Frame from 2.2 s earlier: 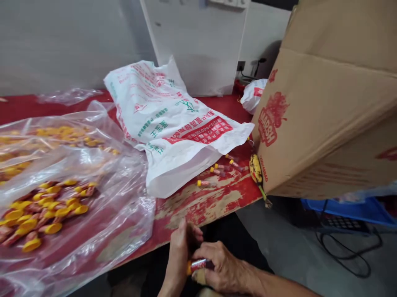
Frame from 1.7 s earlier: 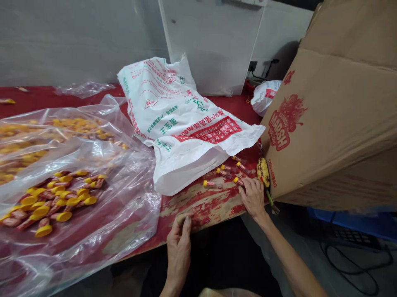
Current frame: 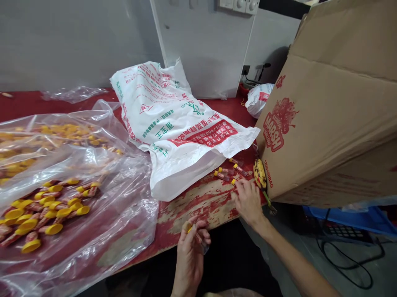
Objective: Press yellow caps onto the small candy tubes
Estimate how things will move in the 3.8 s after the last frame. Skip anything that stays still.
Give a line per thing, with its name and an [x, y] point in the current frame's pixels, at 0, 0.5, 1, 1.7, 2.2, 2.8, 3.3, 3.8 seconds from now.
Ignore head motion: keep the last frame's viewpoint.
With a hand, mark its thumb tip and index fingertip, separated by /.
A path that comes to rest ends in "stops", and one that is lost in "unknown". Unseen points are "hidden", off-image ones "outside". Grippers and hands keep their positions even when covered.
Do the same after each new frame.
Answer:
yellow-capped candy tube: [236, 183] [226, 198] [216, 212] [184, 264] [185, 253] [177, 261] [172, 276] [167, 291]
yellow-capped candy tube: [197, 236] [198, 243] [194, 248] [188, 257] [191, 253] hidden hidden [182, 280]
yellow-capped candy tube: [222, 176] [222, 176] [222, 176] [217, 177] [210, 194] [197, 226] [196, 241] [195, 259]
left hand: [199, 224]/[197, 218] [202, 225]/[206, 228] [190, 222]/[198, 220] [193, 235]/[194, 229] [195, 229]/[198, 226] [189, 231]/[193, 226] unknown
right hand: [233, 194]/[232, 183] [223, 203]/[228, 208] [221, 204]/[221, 208] [218, 181]/[219, 178] [222, 202]/[228, 206] [204, 223]/[201, 223] unknown

